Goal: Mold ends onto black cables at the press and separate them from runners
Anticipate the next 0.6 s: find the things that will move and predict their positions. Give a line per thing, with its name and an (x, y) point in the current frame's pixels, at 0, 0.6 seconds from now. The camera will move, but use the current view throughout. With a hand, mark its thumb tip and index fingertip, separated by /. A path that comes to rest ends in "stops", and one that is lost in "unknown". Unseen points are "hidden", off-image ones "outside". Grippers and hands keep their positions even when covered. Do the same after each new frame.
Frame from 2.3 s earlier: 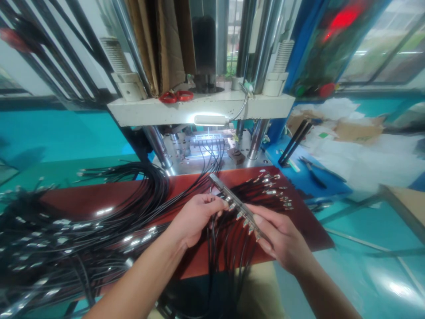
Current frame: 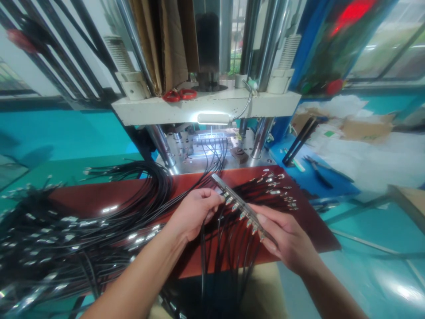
metal fixture bar with connector pins: (240, 205) (274, 213)
small bunch of black cables with metal plugs: (230, 244) (257, 254)
left hand: (224, 198)/(217, 206) (228, 154)/(224, 167)
right hand: (257, 214)/(244, 204) (298, 230)/(284, 219)

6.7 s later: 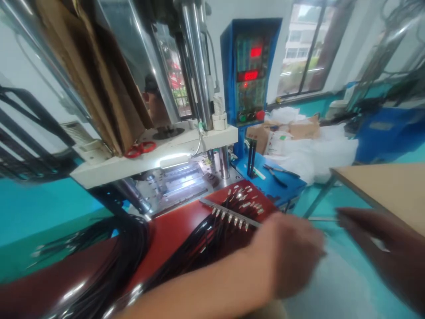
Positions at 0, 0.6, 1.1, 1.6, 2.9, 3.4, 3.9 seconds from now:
metal fixture bar with connector pins: (231, 214) (227, 213) (216, 210) (187, 207) hidden hidden hidden
small bunch of black cables with metal plugs: (227, 241) (226, 258) (219, 258) (196, 259) (182, 189) (193, 190) (190, 191)
left hand: (318, 249)/(312, 251) (183, 276)/(185, 266) unknown
right hand: (342, 229)/(332, 214) (256, 221)/(249, 219) (249, 213)/(244, 205) (236, 205)/(229, 201) unknown

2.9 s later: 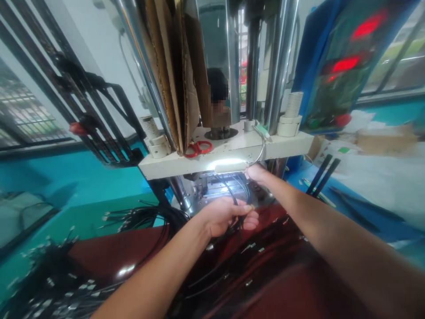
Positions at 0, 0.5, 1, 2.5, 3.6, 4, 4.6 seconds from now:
small bunch of black cables with metal plugs: (237, 202) (239, 200) (240, 204) (237, 211) (237, 213) stops
left hand: (252, 210)/(254, 213) (251, 206)/(253, 209) (247, 205)/(245, 207) (213, 184)/(219, 175) (221, 183)/(227, 174) (225, 184)/(228, 174) (225, 182)/(233, 173)

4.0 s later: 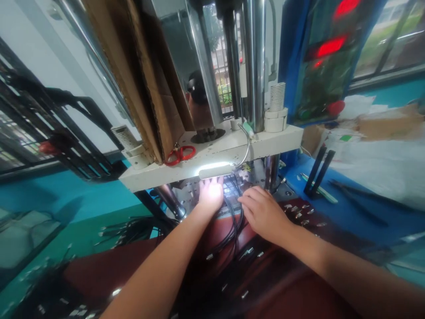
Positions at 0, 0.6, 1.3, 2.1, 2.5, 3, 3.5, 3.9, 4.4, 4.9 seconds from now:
left hand: (219, 188)/(222, 177) (218, 186)/(227, 175) (233, 183)/(233, 174) (215, 182)/(219, 177) (230, 182)/(229, 176) (222, 177)/(222, 175) (207, 187)/(211, 179) (209, 187)/(211, 180) (213, 186)/(213, 181) (220, 187)/(221, 179)

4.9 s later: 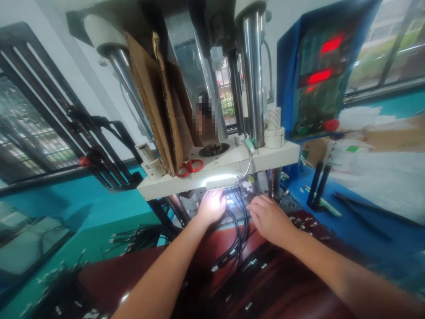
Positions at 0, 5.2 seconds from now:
small bunch of black cables with metal plugs: (240, 223) (235, 245)
left hand: (225, 197)/(226, 190) (212, 295)/(219, 274)
right hand: (253, 212)/(247, 212) (256, 238)/(252, 229)

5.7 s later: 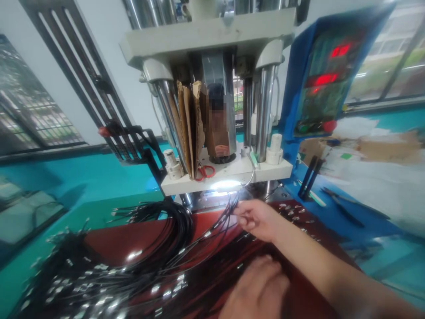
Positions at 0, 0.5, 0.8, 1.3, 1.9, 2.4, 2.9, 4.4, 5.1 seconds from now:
long bundle of black cables: (236, 248) (232, 245) (228, 250) (223, 247) (225, 245) (224, 247) (224, 248) (226, 245) (235, 244)
left hand: (268, 296)/(283, 277) (219, 248)/(221, 240) (220, 271)/(219, 255) (218, 253)/(219, 248) (220, 255)/(220, 250) (221, 270)/(220, 255) (216, 266)/(216, 263) (226, 256)/(222, 252) (232, 242)/(230, 252)
right hand: (238, 213)/(242, 210) (241, 222)/(241, 227) (239, 235)/(235, 235) (237, 230)/(238, 235) (239, 240)/(234, 238) (239, 246)/(234, 244) (240, 245)/(236, 246) (240, 240)/(236, 238) (255, 211)/(252, 217)

